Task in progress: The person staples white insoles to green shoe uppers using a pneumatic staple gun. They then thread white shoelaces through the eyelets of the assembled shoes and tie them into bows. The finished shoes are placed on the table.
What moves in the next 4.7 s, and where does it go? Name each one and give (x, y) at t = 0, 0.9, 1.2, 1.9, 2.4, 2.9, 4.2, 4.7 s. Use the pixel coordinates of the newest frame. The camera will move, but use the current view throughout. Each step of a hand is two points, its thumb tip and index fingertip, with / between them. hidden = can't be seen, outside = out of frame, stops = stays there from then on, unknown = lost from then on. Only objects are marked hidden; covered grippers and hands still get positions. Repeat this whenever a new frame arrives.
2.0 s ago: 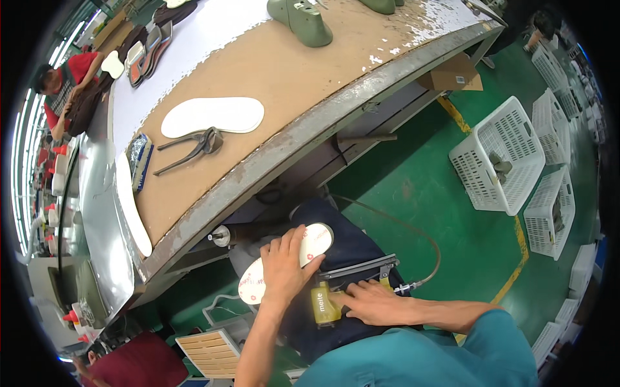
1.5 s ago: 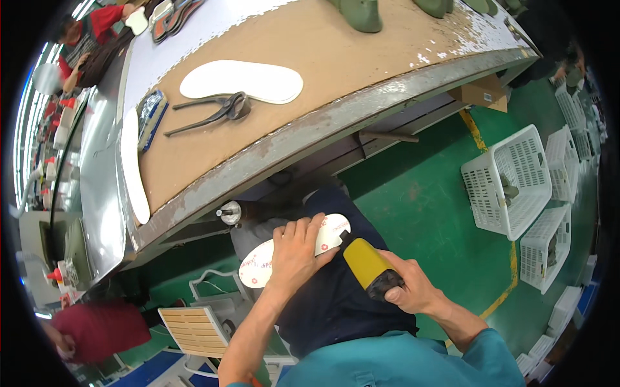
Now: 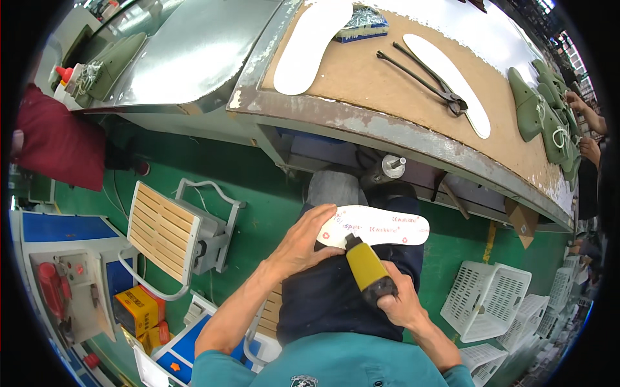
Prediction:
yellow and black pneumatic staple gun: (370, 271) (384, 291) (385, 290) (393, 294) stops
green shoe last with white lace: (373, 230) (142, 52) (157, 51) (132, 56) stops
white insole: (449, 79) (449, 79) (449, 79) (442, 74) (505, 103) (522, 198) (358, 229) (369, 233)
green shoe last with white lace: (524, 104) (524, 104) (524, 104) (524, 104) (524, 104) (478, 87) (363, 231) (382, 236)
left hand: (337, 252)/(336, 210) (122, 63)/(104, 75) (155, 74)/(140, 77) (139, 67)/(113, 56) (483, 88)/(458, 47) (488, 98)/(472, 56) (377, 254)/(391, 210) (382, 255)/(398, 218)
right hand: (368, 304)/(370, 264) (366, 307)/(383, 273) (375, 300)/(386, 277) (462, 120)/(471, 101) (511, 155)/(514, 143) (521, 245)/(513, 238) (397, 242)/(413, 212) (392, 285)/(403, 270)

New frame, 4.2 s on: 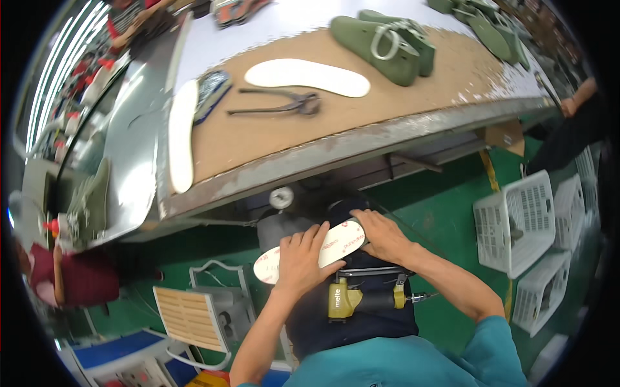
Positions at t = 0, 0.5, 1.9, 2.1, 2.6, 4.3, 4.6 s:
yellow and black pneumatic staple gun: (368, 296) (368, 296) (347, 282) (321, 292) (312, 298) (358, 292) (359, 296)
green shoe last with white lace: (314, 252) (326, 249) (319, 254) (313, 243) (305, 247) (103, 199) (103, 199)
white insole: (181, 135) (181, 135) (181, 135) (181, 135) (181, 135) (181, 135) (162, 131)
left hand: (340, 263)/(327, 222) (346, 262)/(338, 226) (333, 267)/(333, 238) (300, 285)/(289, 263) (300, 284)/(278, 254) (179, 165)/(157, 159) (168, 156)/(154, 146)
right hand: (359, 242)/(352, 211) (366, 285)/(371, 267) (348, 314)/(360, 268) (326, 325)/(333, 277) (322, 330)/(324, 281) (348, 314)/(354, 282) (356, 298)/(360, 273)

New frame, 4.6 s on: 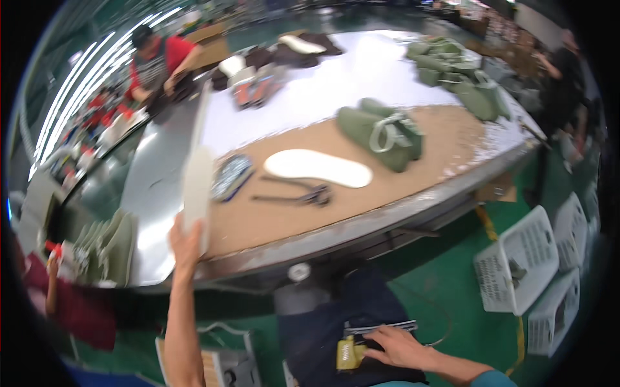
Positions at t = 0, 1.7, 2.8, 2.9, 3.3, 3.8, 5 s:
yellow and black pneumatic staple gun: (370, 348) (415, 329) (373, 346) (374, 346) (384, 341) (405, 322) (354, 331)
white insole: (197, 198) (315, 300) (333, 310) (333, 310) (335, 310) (337, 309) (330, 310)
green shoe last with white lace: (374, 137) (303, 310) (327, 309) (328, 309) (340, 310) (342, 308) (329, 310)
left hand: (198, 221)/(183, 209) (295, 328)/(282, 300) (357, 320)/(352, 287) (357, 320)/(352, 287) (352, 318)/(347, 288) (358, 317)/(355, 289) (311, 338)/(304, 310)
right hand: (367, 352)/(370, 330) (334, 343)/(330, 303) (373, 357)/(374, 341) (371, 364)/(371, 347) (381, 367)/(377, 337) (407, 345)/(402, 319) (357, 354)/(365, 327)

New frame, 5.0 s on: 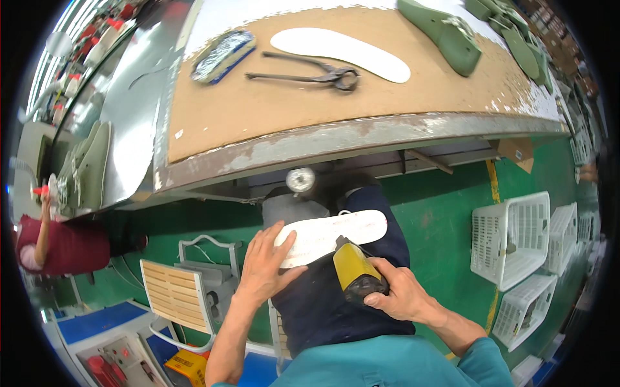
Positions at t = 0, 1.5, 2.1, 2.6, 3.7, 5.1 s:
yellow and black pneumatic staple gun: (357, 272) (366, 294) (357, 299) (378, 300) stops
green shoe last with white lace: (329, 239) (347, 241) (108, 160) stops
white insole: (341, 49) (341, 49) (341, 49) (345, 47) (266, 219) (313, 242)
green shoe last with white lace: (442, 35) (442, 35) (442, 35) (442, 35) (436, 46) (316, 244)
left hand: (302, 268)/(297, 233) (362, 249)/(360, 192) (108, 187)/(95, 187) (162, 220)/(155, 210) (277, 227)/(277, 203) (355, 253)/(344, 207)
right hand: (357, 302)/(367, 263) (362, 314)/(371, 276) (368, 293)/(375, 272) (386, 78)/(395, 57) (459, 69)/(466, 59) (354, 233)/(349, 210)

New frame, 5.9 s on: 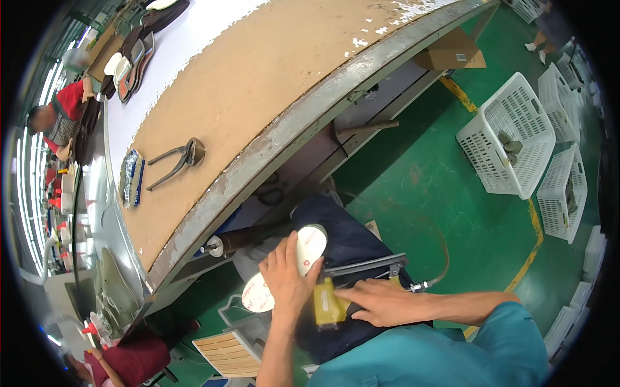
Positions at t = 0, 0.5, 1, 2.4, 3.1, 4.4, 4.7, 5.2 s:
yellow and black pneumatic staple gun: (349, 295) (340, 273) (318, 294) (284, 322) (331, 303) (346, 300) (343, 291) (359, 220)
green shoe last with white lace: (287, 268) (289, 267) (285, 270) (281, 262) (295, 256) (120, 267) (110, 263) hidden
left hand: (319, 262)/(294, 234) (323, 260)/(299, 231) (314, 267)/(296, 246) (283, 300)/(260, 297) (315, 251)/(295, 216) (133, 281)/(113, 269) (125, 275)/(107, 266) (166, 223)/(149, 215)
right hand: (360, 315)/(341, 289) (350, 305)/(350, 252) (329, 318)/(337, 272) (313, 342)/(298, 296) (353, 311)/(339, 285) (352, 314)/(340, 290) (349, 312)/(335, 289) (384, 248)/(376, 206)

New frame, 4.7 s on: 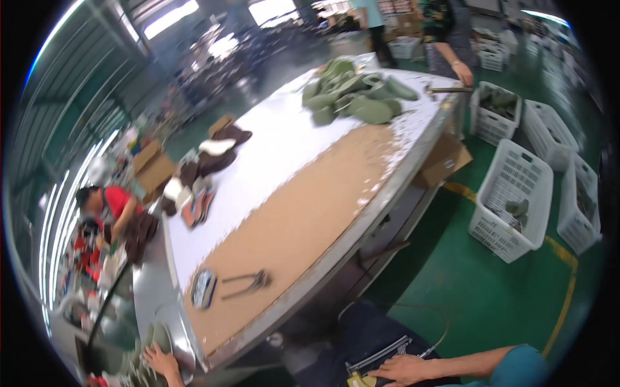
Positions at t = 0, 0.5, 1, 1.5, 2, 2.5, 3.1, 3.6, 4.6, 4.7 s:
yellow and black pneumatic staple gun: (376, 372) (378, 303) (313, 189) (307, 203) (218, 248) (177, 320) (184, 319) stops
green shoe last toe piece: hidden hidden hidden hidden hidden hidden (353, 99) (362, 114) (378, 144) (379, 144)
left hand: (171, 357)/(155, 344) (230, 324)/(215, 316) (229, 328)/(214, 320) (233, 345)/(221, 333) (232, 342)/(217, 333) (200, 358)/(204, 359) (238, 277)/(223, 266) (336, 207)/(323, 199) (345, 178)/(337, 159) (343, 182)/(333, 163)
right hand: outside/(369, 374) (393, 324)/(384, 300) (316, 201)/(306, 188) (318, 221)/(296, 202) (216, 262)/(216, 243) (181, 331)/(179, 322) (347, 208)/(347, 204) (339, 98)/(342, 93) (349, 170)/(352, 163) (350, 174)/(352, 167)

